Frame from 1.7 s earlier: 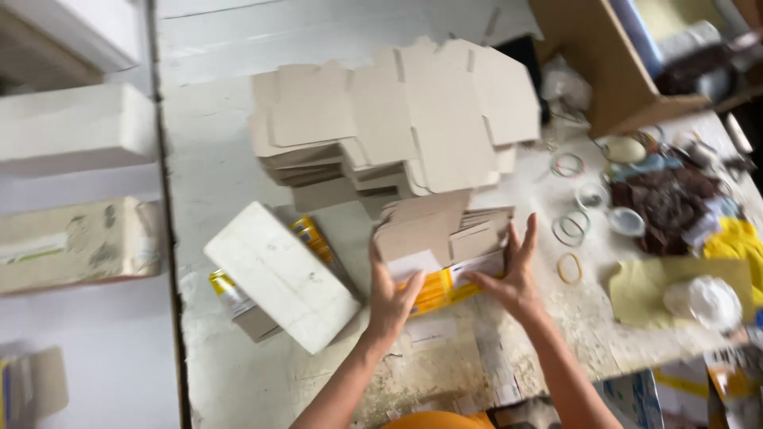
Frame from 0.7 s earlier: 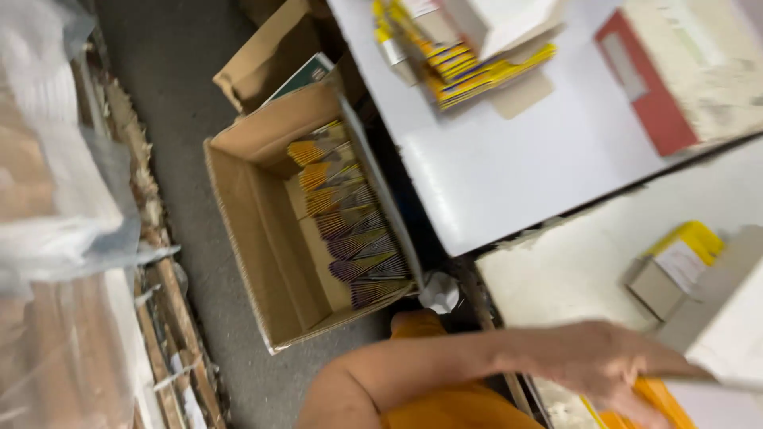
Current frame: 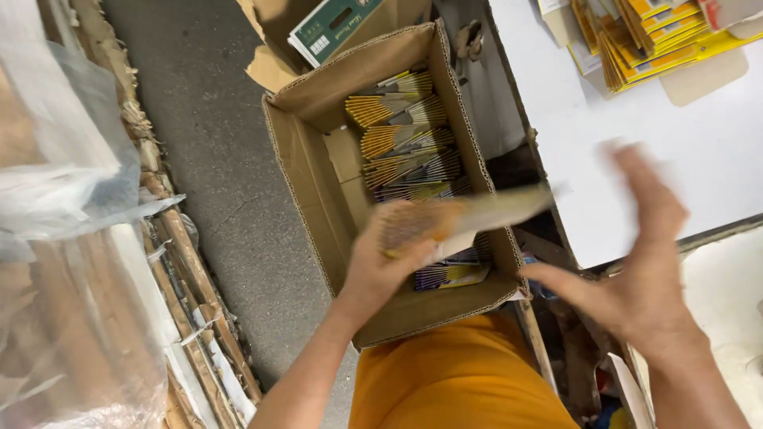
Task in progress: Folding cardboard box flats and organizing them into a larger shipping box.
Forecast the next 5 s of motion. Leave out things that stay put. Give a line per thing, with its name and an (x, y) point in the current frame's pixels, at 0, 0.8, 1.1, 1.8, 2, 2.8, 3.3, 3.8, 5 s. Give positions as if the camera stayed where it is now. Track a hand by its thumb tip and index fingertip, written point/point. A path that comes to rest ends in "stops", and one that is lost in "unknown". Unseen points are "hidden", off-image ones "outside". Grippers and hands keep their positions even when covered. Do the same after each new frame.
bundle of yellow and blue carton flats: (453, 220) (453, 285) (445, 281) (444, 280) (442, 273) (433, 280) (442, 299) (511, 288) hidden
white rectangular block: (742, 10) (742, 10) (742, 10) (742, 10) (742, 10) (742, 10) (742, 10) (742, 10) outside
left hand: (426, 251)/(424, 219) (449, 293)/(461, 272) (428, 276)/(454, 263) (419, 261)/(451, 241) (419, 264)/(441, 238) (359, 243)/(357, 247) (400, 272)/(423, 270) (357, 235)/(347, 226) outside
right hand: (538, 269)/(710, 166) (515, 315)/(471, 293) (449, 317)/(435, 308) (433, 296)/(428, 284) (433, 291)/(434, 290) (474, 286)/(457, 268) (460, 301)/(455, 297) (603, 139)/(610, 89) outside

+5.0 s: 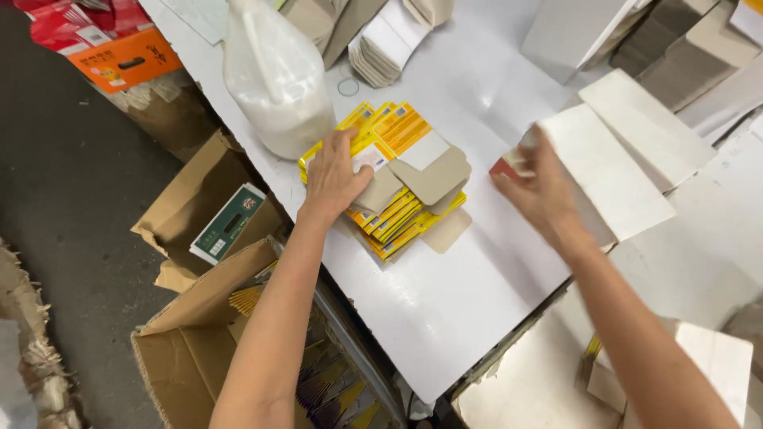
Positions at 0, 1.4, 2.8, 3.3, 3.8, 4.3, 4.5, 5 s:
white rectangular block: (600, 174) (578, 205) stops
bundle of yellow and blue carton flats: (399, 155) (614, 359) outside outside outside outside outside outside
left hand: (366, 168)/(352, 137) (565, 369)/(551, 326) outside outside outside outside outside outside
right hand: (495, 179)/(534, 126) outside/(659, 414) outside outside outside outside outside outside

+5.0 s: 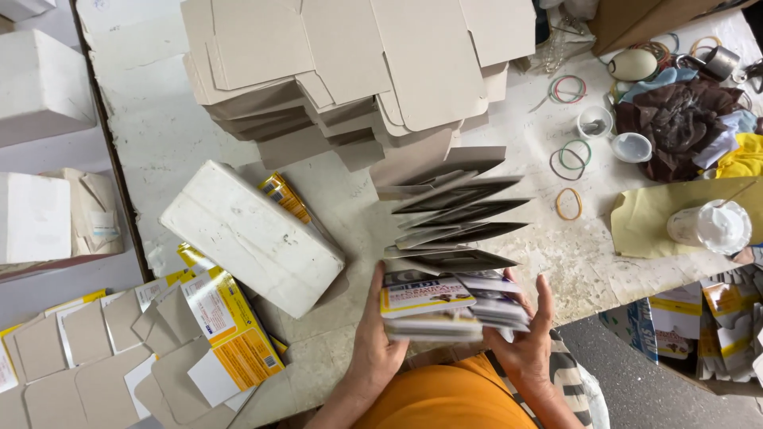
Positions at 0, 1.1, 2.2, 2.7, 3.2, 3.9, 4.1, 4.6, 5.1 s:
bundle of yellow and blue carton flats: (451, 268) (449, 267) (438, 203) (457, 247) (295, 371) outside outside outside outside
left hand: (416, 320)/(378, 268) (408, 343)/(387, 286) (423, 236)/(363, 189) (447, 288)/(417, 250) outside outside outside outside outside
right hand: (484, 326)/(545, 279) (486, 336)/(538, 298) (472, 224)/(562, 171) unknown

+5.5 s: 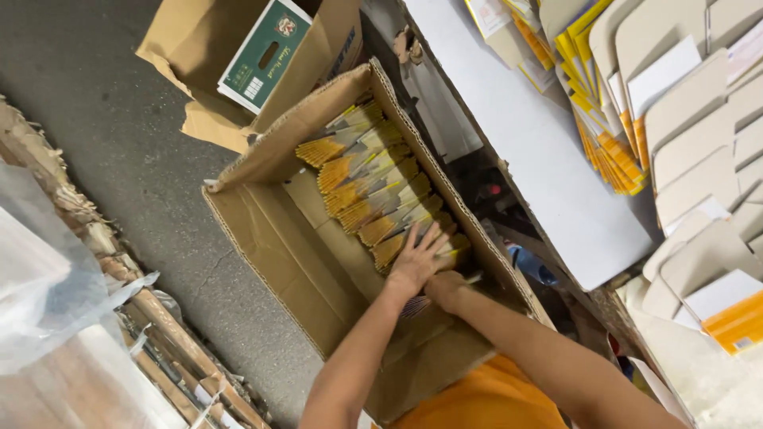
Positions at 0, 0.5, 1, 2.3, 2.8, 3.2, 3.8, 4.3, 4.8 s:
bundle of yellow and blue carton flats: (721, 298) (721, 298) (721, 298) outside outside outside outside outside outside
left hand: (427, 268)/(448, 260) (375, 268)/(381, 267) (363, 278)/(357, 278) (742, 186)/(722, 156) outside outside outside outside outside
right hand: (436, 295)/(434, 294) (440, 282)/(426, 273) (444, 325)/(432, 310) (752, 195)/outside outside outside outside outside outside

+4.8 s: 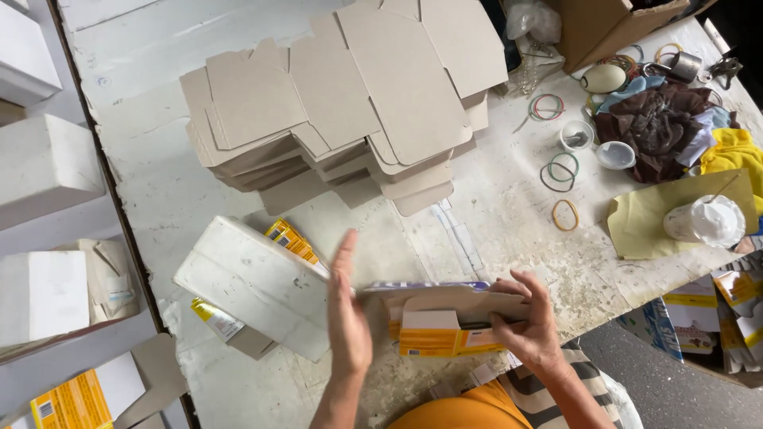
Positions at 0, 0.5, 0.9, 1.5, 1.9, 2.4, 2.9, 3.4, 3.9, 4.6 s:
bundle of yellow and blue carton flats: (447, 319) (447, 295) (447, 308) (452, 308) (443, 323) (440, 324) (441, 324) (437, 309) (438, 294) (434, 290)
left hand: (336, 275)/(349, 236) (390, 307)/(389, 256) (373, 337)/(385, 297) (380, 287)/(366, 241) (379, 339)/(390, 289) (380, 351)/(364, 303) (365, 354)/(360, 306) (373, 363)/(375, 313) (381, 361)/(380, 315) (376, 353)/(361, 306)
right hand: (496, 321)/(514, 271) (479, 343)/(517, 267) (476, 351)/(522, 283) (477, 359)/(546, 283) (479, 364)/(521, 292) (472, 367)/(535, 298) (472, 373)/(533, 302) (463, 392)/(518, 313) (468, 374)/(526, 317) (471, 361)/(536, 316)

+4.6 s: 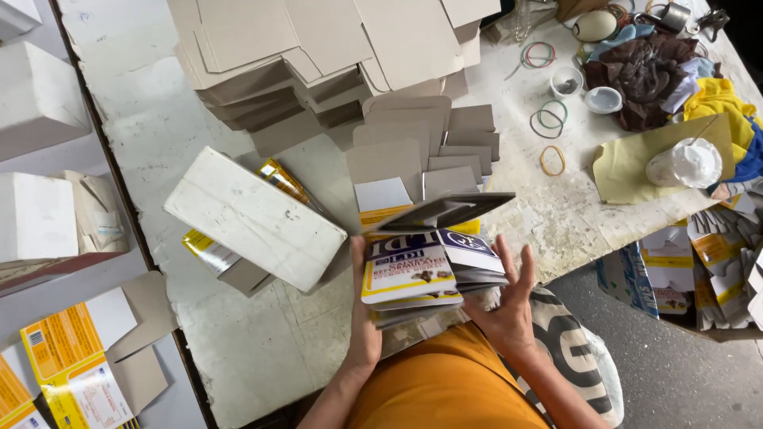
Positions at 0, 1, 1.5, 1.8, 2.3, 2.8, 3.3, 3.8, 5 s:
bundle of yellow and blue carton flats: (429, 238) (442, 235) (444, 212) (437, 189) (457, 246) (439, 245) (433, 275) outside outside
left hand: (373, 283)/(357, 244) (363, 280)/(350, 235) (422, 303)/(382, 227) (411, 215)/(378, 194) (422, 259)/(396, 227) (405, 251)/(397, 229) (445, 294)/(427, 263) outside outside
right hand: (464, 298)/(527, 247) (480, 301)/(560, 251) (468, 276)/(576, 241) (473, 182)/(551, 141) (490, 262)/(564, 169) (476, 274)/(503, 161) unknown

